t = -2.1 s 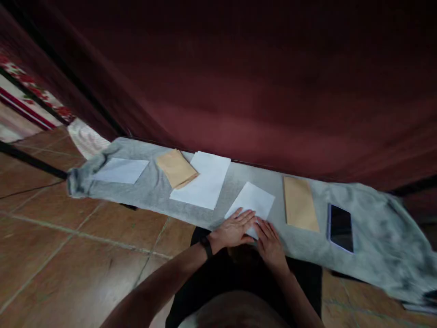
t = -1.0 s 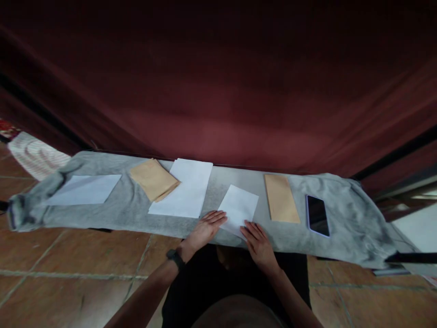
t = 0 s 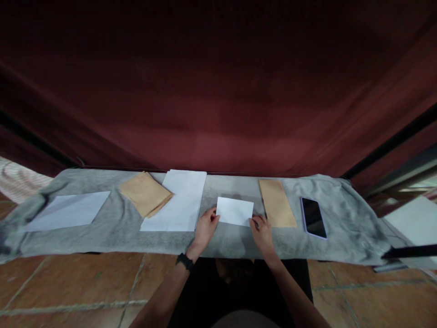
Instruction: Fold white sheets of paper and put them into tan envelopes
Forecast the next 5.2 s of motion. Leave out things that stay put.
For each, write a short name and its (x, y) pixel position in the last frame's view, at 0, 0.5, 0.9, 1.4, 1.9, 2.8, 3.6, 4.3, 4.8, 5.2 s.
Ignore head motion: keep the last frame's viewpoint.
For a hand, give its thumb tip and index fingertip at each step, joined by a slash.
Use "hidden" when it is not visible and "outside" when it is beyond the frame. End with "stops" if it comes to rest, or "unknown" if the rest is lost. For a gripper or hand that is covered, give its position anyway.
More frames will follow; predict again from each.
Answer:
left hand: (217, 217)/(218, 211) (217, 220)/(216, 210) (218, 221)/(219, 214) (232, 230)/(235, 223) (233, 241)/(237, 226) (227, 238)/(217, 222) (241, 231)/(241, 219) (230, 224)/(222, 208) stops
right hand: (251, 220)/(249, 221) (251, 223)/(250, 223) (251, 225)/(250, 226) (251, 225)/(249, 217) (232, 237)/(229, 222) (240, 242)/(249, 224) (247, 231)/(243, 218) (242, 227)/(245, 213) (237, 223)/(237, 211) (244, 219)/(246, 207)

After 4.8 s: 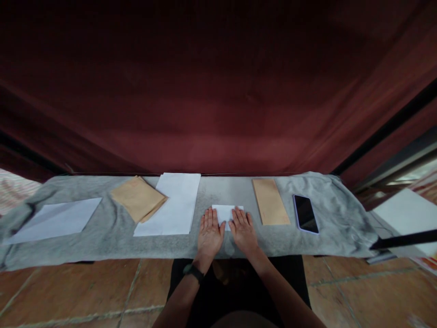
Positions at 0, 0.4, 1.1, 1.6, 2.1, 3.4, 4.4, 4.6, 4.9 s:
folded white sheet of paper: (227, 218) (227, 218) (227, 218) (227, 218) (227, 218) (227, 217) (244, 236) (244, 238) (233, 217)
left hand: (222, 224)/(215, 211) (223, 223)/(215, 209) (234, 223)/(233, 212) (231, 220)/(226, 208) (222, 218)/(213, 207) (232, 213)/(234, 205) (240, 222)/(240, 228) (237, 223)/(238, 223) (223, 224)/(224, 214)
right hand: (232, 224)/(232, 212) (238, 219)/(241, 207) (240, 220)/(242, 208) (237, 220)/(236, 209) (242, 219)/(242, 208) (238, 238)/(240, 222) (247, 225)/(233, 227) (244, 226)/(237, 225) (244, 219)/(243, 215)

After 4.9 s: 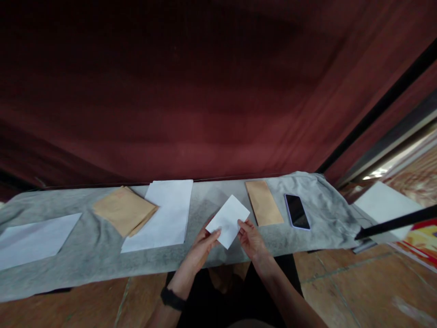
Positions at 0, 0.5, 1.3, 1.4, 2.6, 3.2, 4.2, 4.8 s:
left hand: (218, 229)/(219, 219) (209, 222)/(204, 207) (221, 238)/(224, 225) (223, 245)/(226, 227) (228, 236)/(229, 219) (217, 230)/(210, 216) (222, 227)/(219, 214) (222, 225)/(214, 213)
right hand: (239, 222)/(238, 219) (238, 226)/(240, 216) (235, 232)/(232, 223) (228, 237)/(224, 226) (229, 230)/(225, 217) (229, 234)/(232, 216) (228, 227)/(227, 214) (230, 226)/(230, 212)

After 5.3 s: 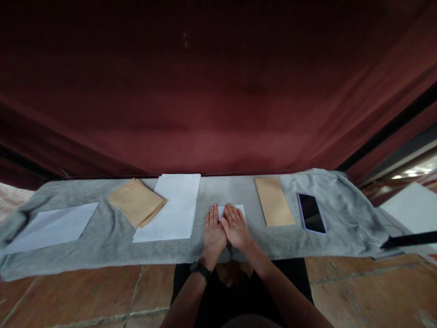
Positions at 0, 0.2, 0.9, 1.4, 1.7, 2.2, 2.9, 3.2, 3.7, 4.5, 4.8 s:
left hand: (222, 224)/(223, 210) (222, 223)/(224, 209) (222, 219)/(213, 207) (232, 227)/(230, 213) (226, 226)/(221, 212) (223, 231)/(222, 216) (240, 236)/(233, 218) (233, 228)/(225, 212) (235, 239)/(232, 221) (239, 257)/(237, 236) (239, 258)/(237, 235)
right hand: (224, 220)/(225, 209) (225, 220)/(227, 208) (236, 219)/(240, 206) (238, 219)/(241, 206) (244, 219)/(246, 206) (232, 232)/(235, 217) (241, 233)/(239, 217) (240, 233)/(239, 217) (241, 232)/(240, 218) (216, 219)/(211, 211) (223, 219)/(216, 210)

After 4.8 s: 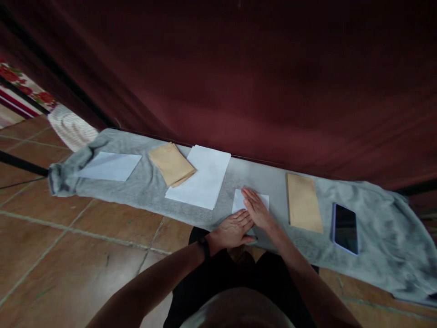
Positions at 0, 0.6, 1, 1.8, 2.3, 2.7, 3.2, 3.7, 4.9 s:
left hand: (254, 241)/(256, 220) (253, 242)/(255, 219) (253, 240)/(257, 219) (254, 229)/(258, 212) (268, 217)/(265, 201) (264, 212)/(260, 196) (254, 207)/(247, 191) (247, 207)/(239, 192) (246, 207)/(240, 192)
right hand: (245, 202)/(240, 192) (255, 215)/(259, 201) (260, 218)/(264, 204) (256, 231)/(258, 216) (255, 230)/(257, 218) (256, 229)/(258, 217) (255, 230)/(259, 215) (259, 225)/(260, 212) (257, 211)/(265, 198)

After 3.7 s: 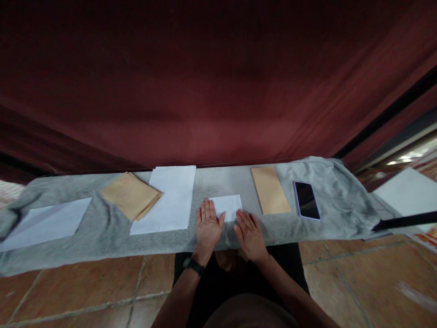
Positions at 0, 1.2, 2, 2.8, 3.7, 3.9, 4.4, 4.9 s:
right hand: (236, 227)/(234, 214) (232, 214)/(237, 199) stops

